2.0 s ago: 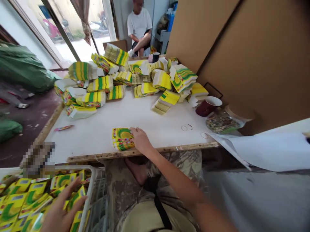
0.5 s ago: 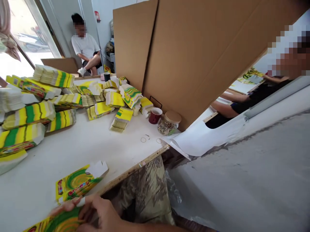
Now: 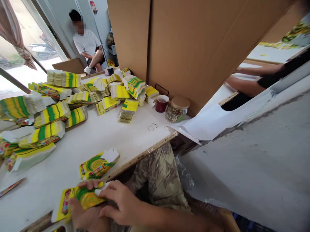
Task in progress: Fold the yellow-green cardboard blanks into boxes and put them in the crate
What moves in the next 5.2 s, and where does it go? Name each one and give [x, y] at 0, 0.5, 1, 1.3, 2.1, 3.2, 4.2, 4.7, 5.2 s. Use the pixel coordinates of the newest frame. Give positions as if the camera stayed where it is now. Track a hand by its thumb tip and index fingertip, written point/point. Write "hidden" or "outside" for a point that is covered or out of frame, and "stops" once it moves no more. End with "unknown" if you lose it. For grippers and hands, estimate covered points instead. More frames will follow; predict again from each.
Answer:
yellow-green cardboard box blank: [81, 200] [93, 192] [94, 194] [90, 195] [92, 213] [108, 199] [99, 204] outside outside
left hand: [73, 196]/[86, 188] [76, 206]/[91, 179] [85, 194]/[89, 190] [85, 201]/[89, 195] unknown
right hand: [95, 221]/[95, 196] [106, 190]/[103, 189] [106, 190]/[107, 192] [101, 194]/[101, 195] [107, 192]/[105, 198] [101, 198]/[101, 192] [109, 209]/[101, 207] [100, 192]/[94, 172] [108, 166]/[101, 162]

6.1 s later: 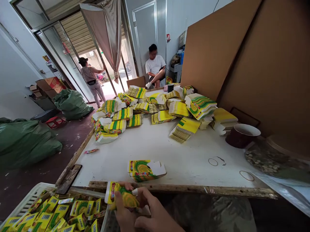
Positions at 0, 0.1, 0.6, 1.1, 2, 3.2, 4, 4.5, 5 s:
yellow-green cardboard box blank: [123, 196] [127, 194] [141, 202] [143, 201] [140, 202] [68, 217] hidden hidden hidden
yellow-green cardboard box blank: [145, 168] [145, 168] [145, 168] [145, 168] [145, 168] [141, 169] [124, 196] [130, 198] [130, 198]
left hand: [119, 190]/[125, 187] [119, 194]/[128, 184] [124, 221]/[118, 179] [149, 216]/[140, 187] [140, 217]/[140, 192] [77, 222]/[62, 215] [122, 191]/[125, 180] [125, 198]/[123, 187] [126, 195]/[128, 191]
right hand: [137, 227]/[134, 201] [140, 218]/[138, 201] [153, 196]/[149, 200] [146, 193]/[140, 182] [147, 206]/[139, 198] [149, 175]/[146, 165] [136, 204]/[137, 185] [139, 198]/[138, 202] [141, 195]/[139, 199]

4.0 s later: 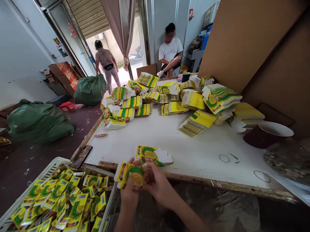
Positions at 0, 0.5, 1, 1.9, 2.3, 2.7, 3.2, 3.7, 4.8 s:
yellow-green cardboard box blank: [132, 176] [138, 178] [138, 178] [154, 188] [146, 188] [146, 182] [112, 176] hidden hidden
yellow-green cardboard box blank: [152, 155] [152, 155] [152, 155] [152, 155] [152, 155] [152, 155] [152, 155] [147, 155] [136, 179]
left hand: [130, 171]/[133, 163] [132, 177]/[130, 168] [133, 175]/[135, 173] [153, 197]/[153, 176] [152, 194]/[148, 175] [147, 191]/[143, 168] [115, 181]/[109, 169] [122, 180]/[119, 172] unknown
right hand: [142, 184]/[144, 169] [146, 180]/[144, 183] [148, 177]/[145, 180] [153, 181]/[143, 171] [150, 192]/[140, 177] [150, 187]/[143, 183] [149, 172]/[150, 158] [159, 160]/[154, 153] [142, 191]/[141, 181]

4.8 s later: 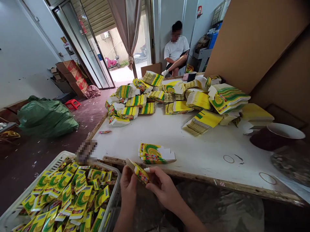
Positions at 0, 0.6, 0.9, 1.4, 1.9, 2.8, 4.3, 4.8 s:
yellow-green cardboard box blank: [139, 173] [147, 172] [155, 179] [156, 186] [152, 177] [122, 172] hidden hidden
yellow-green cardboard box blank: [155, 153] [155, 153] [155, 153] [155, 153] [155, 153] [155, 153] [152, 182] [163, 194]
right hand: [145, 185]/[144, 176] [154, 179]/[150, 174] [159, 176]/[148, 169] [157, 179]/[146, 168] [156, 179]/[148, 166] [154, 170]/[156, 152] [157, 185]/[151, 187] [154, 187]/[148, 175]

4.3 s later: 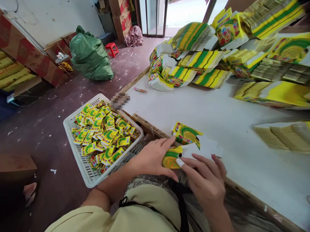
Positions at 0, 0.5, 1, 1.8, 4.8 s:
yellow-green cardboard box blank: [178, 158] [184, 172] [177, 161] [161, 147] hidden
left hand: [178, 177]/[175, 139] [179, 181]/[187, 161] [177, 175]/[177, 148] [157, 151]/[158, 132] unknown
right hand: [188, 166]/[181, 164] [184, 166]/[178, 150] [178, 169]/[174, 158] [177, 157]/[189, 140] unknown

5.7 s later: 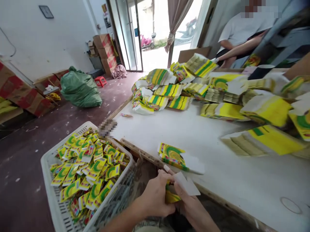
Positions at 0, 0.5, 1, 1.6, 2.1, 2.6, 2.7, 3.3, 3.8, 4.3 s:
yellow-green cardboard box blank: [175, 190] [167, 176] [166, 180] [96, 150] hidden hidden hidden hidden hidden hidden
yellow-green cardboard box blank: [176, 157] [176, 157] [176, 157] [174, 152] [167, 144] [149, 158] [152, 160] [160, 171] [167, 182] [165, 173]
left hand: [173, 206]/[174, 182] [163, 189]/[164, 171] [164, 196]/[164, 172] [115, 162]/[103, 146] [158, 177]/[154, 157] [147, 156]/[156, 157] [153, 159]/[155, 158] [164, 181]/[161, 160] [165, 194]/[170, 176] [165, 188]/[170, 167]
right hand: [175, 181]/[168, 169] [174, 181]/[170, 166] [171, 187]/[169, 180] [181, 162]/[181, 154] [179, 159]/[183, 148] [156, 179]/[159, 164] [162, 174]/[162, 167] [174, 182]/[180, 166] [170, 179]/[163, 162] [170, 184]/[162, 171]

